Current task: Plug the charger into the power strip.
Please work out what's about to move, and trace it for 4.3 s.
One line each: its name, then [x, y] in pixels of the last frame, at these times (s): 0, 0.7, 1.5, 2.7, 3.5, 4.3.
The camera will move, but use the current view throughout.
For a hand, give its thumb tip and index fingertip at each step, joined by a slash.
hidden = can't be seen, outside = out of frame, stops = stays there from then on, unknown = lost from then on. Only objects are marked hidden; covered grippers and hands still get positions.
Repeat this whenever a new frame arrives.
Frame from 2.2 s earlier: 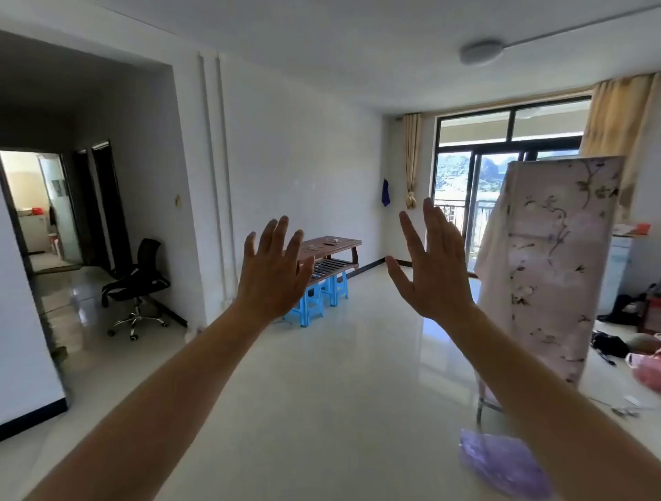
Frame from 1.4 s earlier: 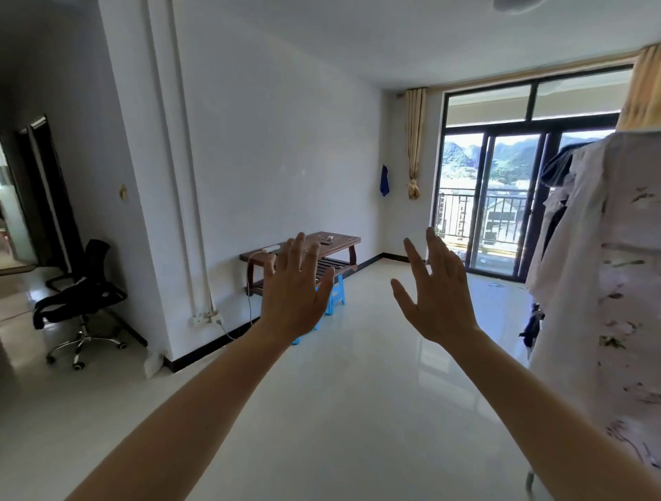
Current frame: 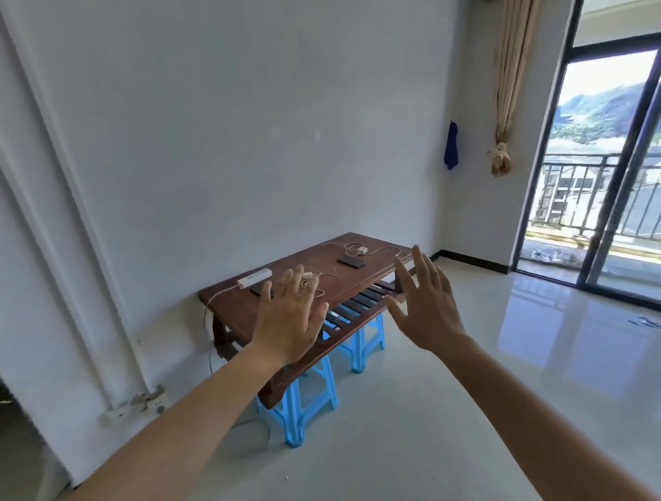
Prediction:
small white charger: [308, 278] [308, 278] [308, 273] [254, 271] stops
left hand: [324, 303]/[313, 278] [307, 252]/[298, 250] [303, 285]/[295, 288] [249, 286]/[238, 285] [249, 286]/[240, 289] [245, 292]/[240, 288]
right hand: [386, 298]/[399, 258] [335, 248]/[335, 233] [312, 271]/[305, 266] [254, 269]/[252, 270] [246, 270]/[245, 271] [251, 273]/[243, 268]

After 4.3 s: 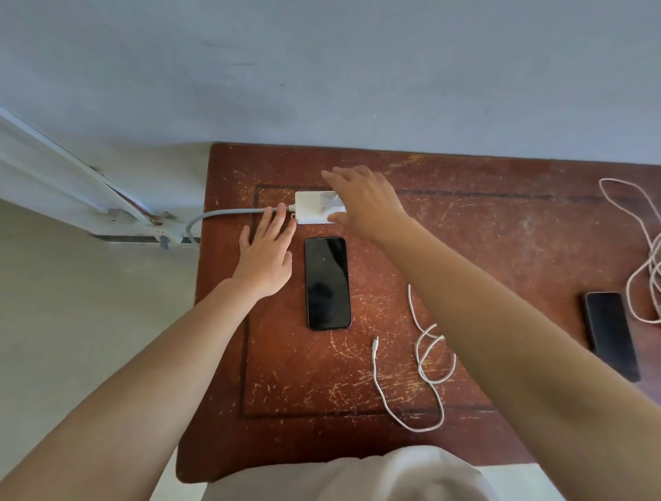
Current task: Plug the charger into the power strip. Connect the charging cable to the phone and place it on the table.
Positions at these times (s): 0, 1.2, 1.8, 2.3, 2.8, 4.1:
black phone: [327, 283] [345, 306] [362, 308] [347, 307] [349, 306] [377, 296]
white charging cable: [428, 356] [446, 334] [484, 362] [485, 369] [489, 372] [470, 351]
left hand: [290, 245]/[293, 216] [357, 295]/[347, 302] [388, 283]/[369, 268] [298, 288]/[366, 243] [301, 292]/[378, 262] [339, 266]/[405, 250]
right hand: [329, 214]/[327, 173] [437, 318]/[426, 319] [467, 370]/[459, 366] [478, 393]/[471, 393] [476, 417]/[450, 415] [474, 396]/[456, 402]

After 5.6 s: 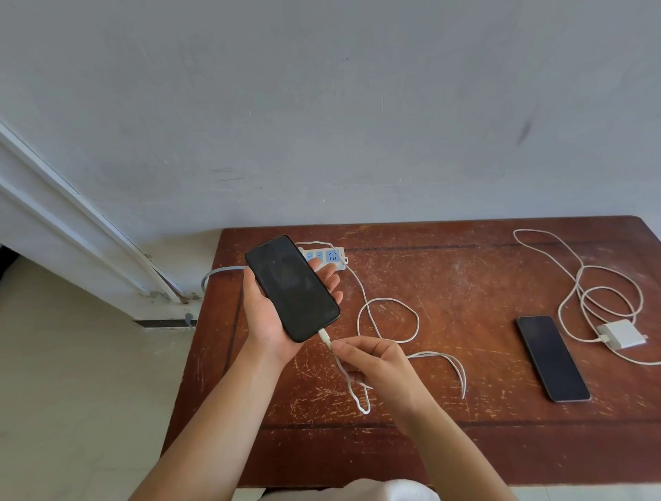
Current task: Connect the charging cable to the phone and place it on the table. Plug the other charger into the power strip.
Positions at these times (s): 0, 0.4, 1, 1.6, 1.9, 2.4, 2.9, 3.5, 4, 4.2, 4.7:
black phone: [292, 288] [295, 289] [301, 288] [296, 308] [291, 318] [289, 319] stops
left hand: [264, 260]/[314, 260] [266, 261]/[315, 257] [273, 260]/[314, 259] [268, 288]/[291, 294] [265, 298]/[286, 304] [262, 293]/[274, 310] [262, 305]/[270, 314] [406, 340]/[400, 311] [528, 362]/[510, 329] [511, 368]/[500, 339] [505, 368]/[500, 340]
right hand: [331, 340]/[324, 354] [332, 341]/[325, 348] [350, 320]/[334, 328] [318, 340]/[316, 333] [309, 350]/[309, 343] [307, 351]/[308, 344] [308, 346]/[310, 336] [486, 397]/[521, 385] [623, 388]/[650, 382] [621, 343]/outside [620, 326]/[648, 339]

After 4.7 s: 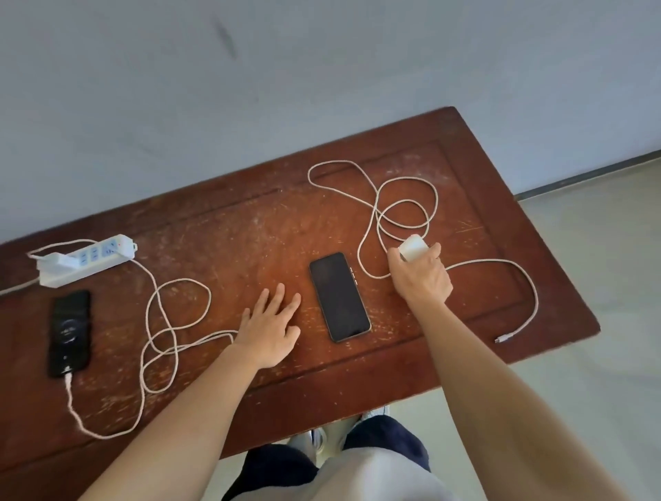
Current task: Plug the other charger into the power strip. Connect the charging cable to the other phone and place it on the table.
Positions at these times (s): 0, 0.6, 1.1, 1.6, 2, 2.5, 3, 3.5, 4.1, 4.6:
large square white charger: [413, 249] [255, 201] [154, 231] [108, 244] [104, 246] [82, 252] [88, 249] [92, 252] [98, 254] [98, 254]
left hand: [294, 322]/[297, 292] [178, 293]/[172, 266] [122, 289]/[119, 255] [111, 294]/[103, 270] [108, 296]/[102, 274] [105, 295]/[101, 274] [101, 296]/[101, 273] [100, 297]/[101, 273] [147, 302]/[138, 267] [280, 297]/[282, 268]
right hand: [395, 248]/[435, 250] [246, 225]/[262, 182] [150, 247]/[162, 214] [113, 256]/[113, 232] [110, 246]/[103, 233] [80, 258]/[76, 245] [87, 262]/[89, 247] [89, 265]/[85, 242] [216, 277]/[237, 239] [309, 324]/[373, 295]

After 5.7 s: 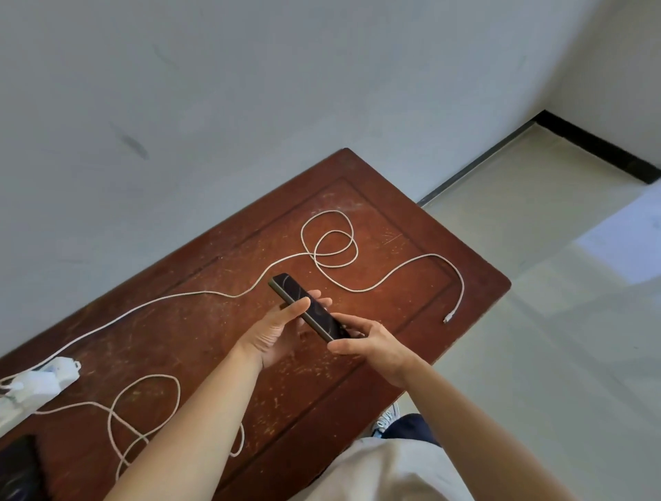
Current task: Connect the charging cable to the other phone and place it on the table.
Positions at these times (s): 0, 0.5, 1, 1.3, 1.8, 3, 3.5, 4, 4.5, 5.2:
dark phone with metallic edge: [309, 310] [293, 299] [274, 315] [258, 328] [225, 312] [197, 284] [208, 276] [214, 281] [222, 280] [240, 294]
white charging cable: [322, 248] [322, 248] [324, 248] [324, 251] [320, 251] [308, 257] stops
left hand: [315, 303]/[322, 299] [289, 272]/[301, 292] [261, 285]/[283, 302] [228, 295]/[270, 306] [167, 294]/[237, 278] [145, 263]/[208, 248] [153, 252]/[229, 243] [161, 256]/[237, 248] [166, 255]/[241, 247] [208, 286]/[235, 272]
right hand: [327, 349]/[328, 320] [434, 325]/[430, 291] [399, 320]/[385, 315] [378, 329]/[393, 310] [326, 299]/[320, 301] [253, 312]/[251, 326] [260, 312]/[257, 330] [265, 317]/[259, 328] [274, 300]/[265, 314] [294, 308]/[283, 314]

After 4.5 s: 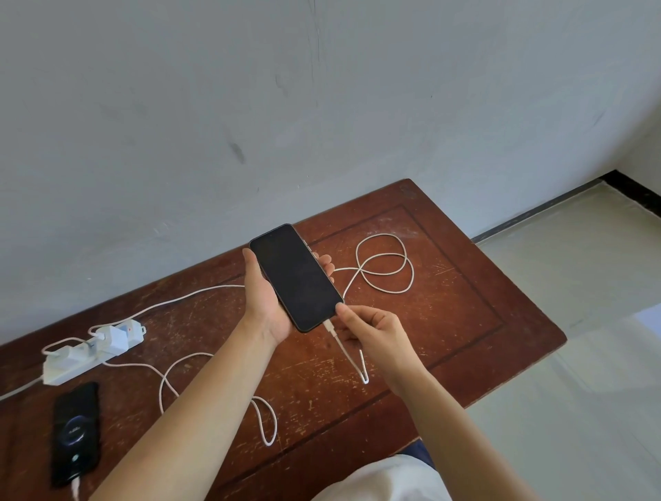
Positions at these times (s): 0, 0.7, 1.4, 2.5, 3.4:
dark phone with metallic edge: [296, 277] [310, 291] [310, 296] [347, 326] [360, 325]
left hand: [252, 246]/[312, 252] [278, 281]/[303, 273] [284, 289]/[300, 281] [332, 319]/[331, 320] [348, 325]/[346, 328]
right hand: [340, 303]/[328, 315] [352, 315]/[341, 319] [358, 321]/[348, 326] [423, 350]/[421, 345] [420, 350]/[419, 346]

